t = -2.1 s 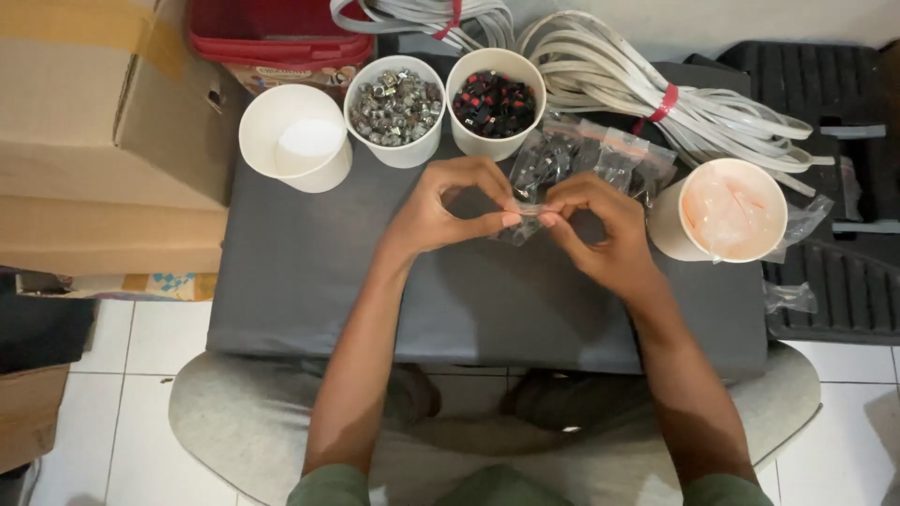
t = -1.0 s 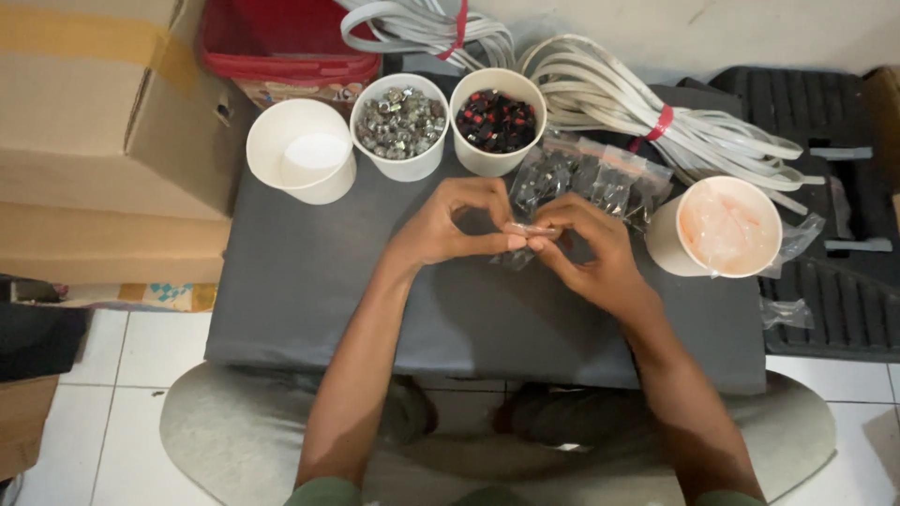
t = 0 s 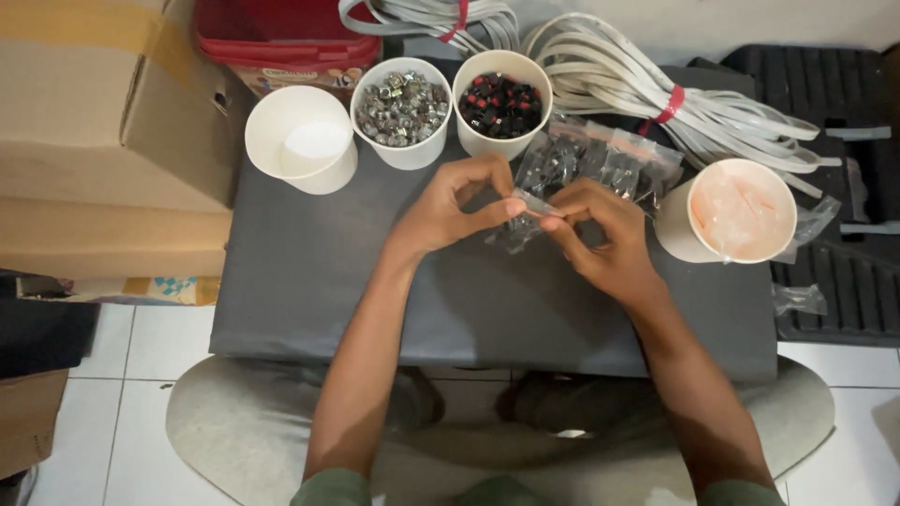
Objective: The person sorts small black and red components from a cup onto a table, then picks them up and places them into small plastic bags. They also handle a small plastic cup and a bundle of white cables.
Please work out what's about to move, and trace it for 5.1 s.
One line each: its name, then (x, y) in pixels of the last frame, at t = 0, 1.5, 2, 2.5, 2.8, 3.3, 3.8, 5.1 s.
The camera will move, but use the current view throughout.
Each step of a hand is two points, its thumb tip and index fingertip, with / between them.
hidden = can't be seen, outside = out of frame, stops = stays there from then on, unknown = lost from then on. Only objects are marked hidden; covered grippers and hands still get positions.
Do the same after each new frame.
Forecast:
small clear zip bag of components: (526, 221) (515, 258) (514, 251) (512, 250) (515, 237) (511, 256) (520, 252) (602, 112)
left hand: (520, 208)/(511, 208) (508, 284)/(503, 290) (512, 264)/(509, 267) (512, 245)/(516, 251) (518, 261)/(518, 260) (515, 280)/(509, 287) (515, 264)/(513, 271) (572, 183)/(583, 144)
right hand: (545, 218)/(549, 219) (518, 285)/(503, 261) (517, 275)/(510, 270) (507, 277)/(484, 244) (518, 251)/(506, 257) (518, 272)/(489, 250) (523, 281)/(491, 261) (609, 133)/(621, 125)

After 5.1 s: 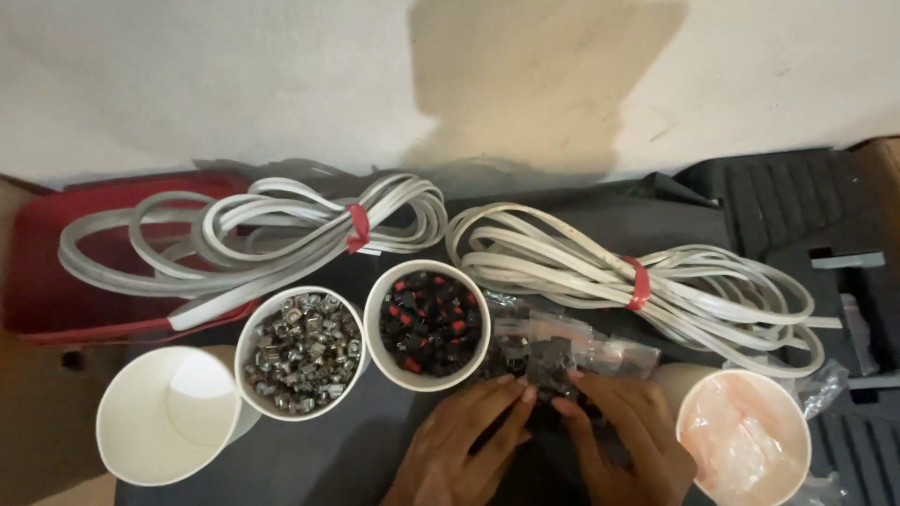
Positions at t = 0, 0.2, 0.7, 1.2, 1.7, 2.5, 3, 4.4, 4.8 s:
small clear zip bag of components: (548, 365) (537, 361) (535, 347) (541, 347) (550, 348) (515, 383) hidden hidden hidden
paper cup of black and red components: (427, 325) (427, 325) (427, 325) (427, 325) (427, 325) (427, 325) (427, 325) (437, 337) (429, 365)
left hand: (525, 432)/(531, 395) (524, 430)/(528, 392) (520, 426)/(520, 383) (535, 442)/(527, 383) (520, 423)/(525, 376) (473, 472)/(489, 418) (334, 471)/(340, 433) (397, 414)/(413, 407) (394, 459)/(389, 444)
right hand: (561, 389)/(574, 378) (556, 380)/(560, 363) (546, 386)/(549, 371) (538, 392)/(534, 364) (535, 394)/(529, 369) (517, 424)/(511, 398) (374, 454)/(362, 452) (468, 389)/(509, 309) (447, 419)/(460, 320)

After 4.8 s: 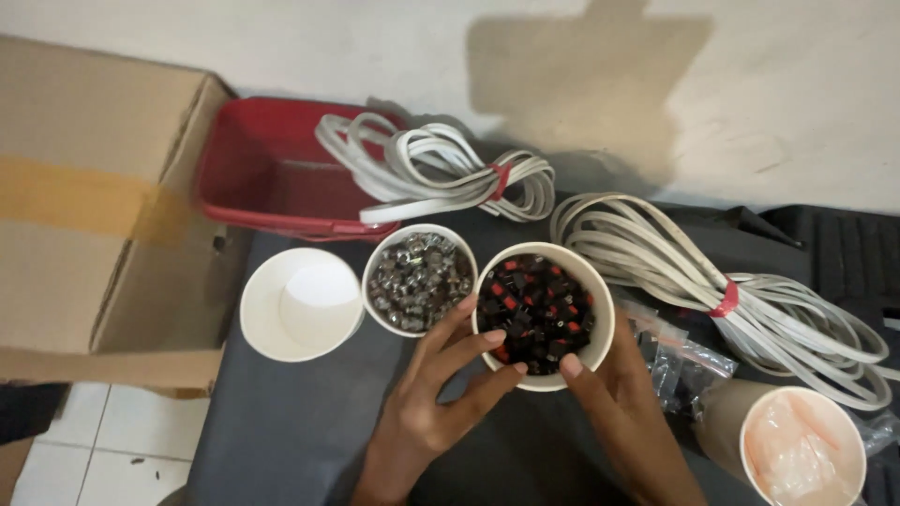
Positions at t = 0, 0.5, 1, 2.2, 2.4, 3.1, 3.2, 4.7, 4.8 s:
paper cup of black and red components: (543, 316) (529, 338) (551, 324) (402, 384) (400, 384) (398, 377) (398, 376) (444, 380) (449, 382)
heap of small black and red components: hidden hidden hidden hidden hidden (381, 403) (382, 407) (360, 411) (360, 411)
left hand: (511, 382)/(521, 363) (421, 416)/(443, 342) (320, 409)/(361, 334) outside/(232, 407) outside/(239, 402) (236, 496)/(245, 398) (235, 497)/(244, 398) outside/(332, 408) outside/(340, 407)
right hand: (566, 358)/(574, 285) (555, 390)/(570, 301) (563, 396)/(599, 297) (393, 464)/(434, 374) (393, 458)/(425, 377) (386, 446)/(410, 384) (387, 445)/(409, 384) (454, 491)/(476, 378) (466, 485)/(487, 382)

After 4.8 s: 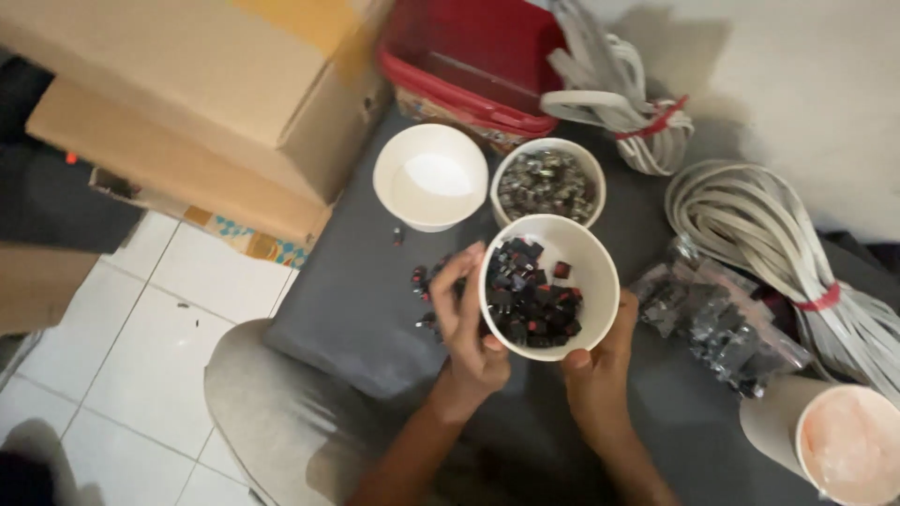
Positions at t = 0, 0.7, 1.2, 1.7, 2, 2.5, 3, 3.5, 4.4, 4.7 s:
paper cup of black and red components: (548, 287) (677, 230) (653, 225) stops
heap of small black and red components: (429, 291) (429, 291) (429, 291) (429, 291) (429, 291) (429, 291) (471, 299) (478, 300) (455, 284) (455, 284)
left hand: (491, 343)/(480, 259) (663, 266)/(637, 198) (663, 272)/(647, 208) (552, 275)/(562, 263) (460, 317)/(460, 310) (416, 265)/(412, 247) (498, 316)/(488, 284) (483, 295)/(480, 284) (645, 374)/(661, 358) (627, 377)/(651, 371)
right hand: (578, 354)/(589, 294) (726, 266)/(735, 221) (665, 265)/(722, 229) (584, 314)/(577, 302) (503, 310)/(494, 306) (509, 289)/(496, 267) (503, 294)/(496, 280) (494, 300)/(495, 284) (645, 379)/(660, 372) (640, 376)/(645, 388)

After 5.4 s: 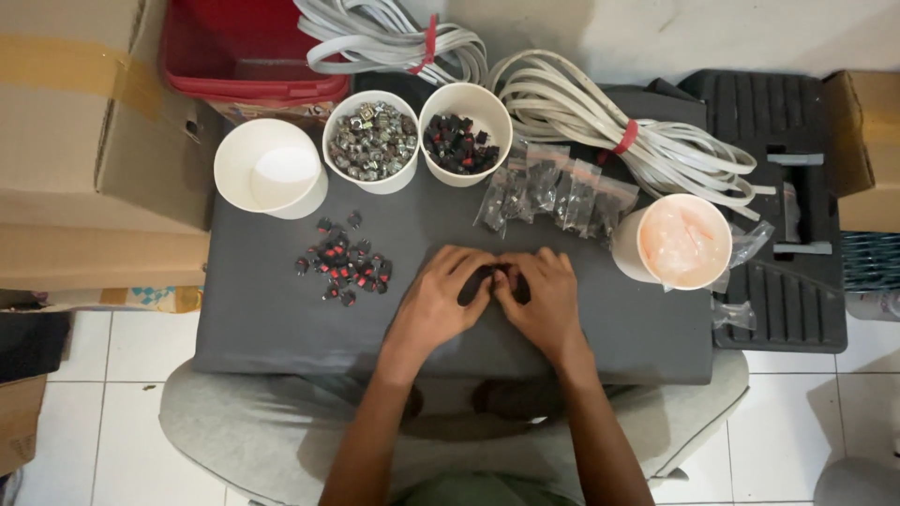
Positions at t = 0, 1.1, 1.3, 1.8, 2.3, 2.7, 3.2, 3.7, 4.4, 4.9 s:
left hand: (490, 280)/(498, 256) (372, 268)/(361, 251) (340, 292)/(330, 273) (338, 291)/(326, 259) (329, 275)/(327, 263) (342, 269)/(337, 255) (470, 249)/(475, 230) (484, 268)/(489, 255) (479, 280)/(488, 253) (475, 272)/(491, 255)
right hand: (499, 274)/(499, 261) (389, 262)/(380, 243) (367, 287)/(350, 263) (346, 276)/(336, 261) (350, 273)/(343, 263) (350, 262)/(350, 252) (509, 249)/(512, 234) (506, 266)/(497, 255) (489, 286)/(499, 254) (484, 287)/(492, 260)

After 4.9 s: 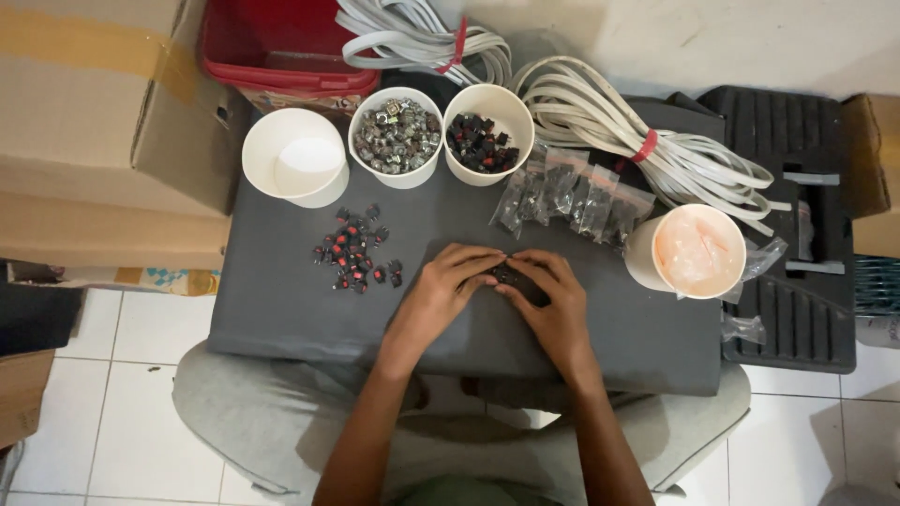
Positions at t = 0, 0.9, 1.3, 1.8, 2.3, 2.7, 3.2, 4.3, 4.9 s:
left hand: (491, 269)/(508, 254) (362, 272)/(354, 250) (361, 278)/(352, 262) (370, 266)/(360, 256) (368, 269)/(364, 255) (446, 257)/(467, 240) (488, 268)/(520, 252) (514, 296)/(513, 245) (434, 252)/(441, 232)
right hand: (498, 285)/(508, 259) (371, 268)/(367, 247) (390, 274)/(357, 263) (386, 260)/(382, 246) (379, 260)/(374, 247) (505, 255)/(508, 238) (522, 274)/(518, 259) (533, 281)/(515, 257) (463, 242)/(448, 232)

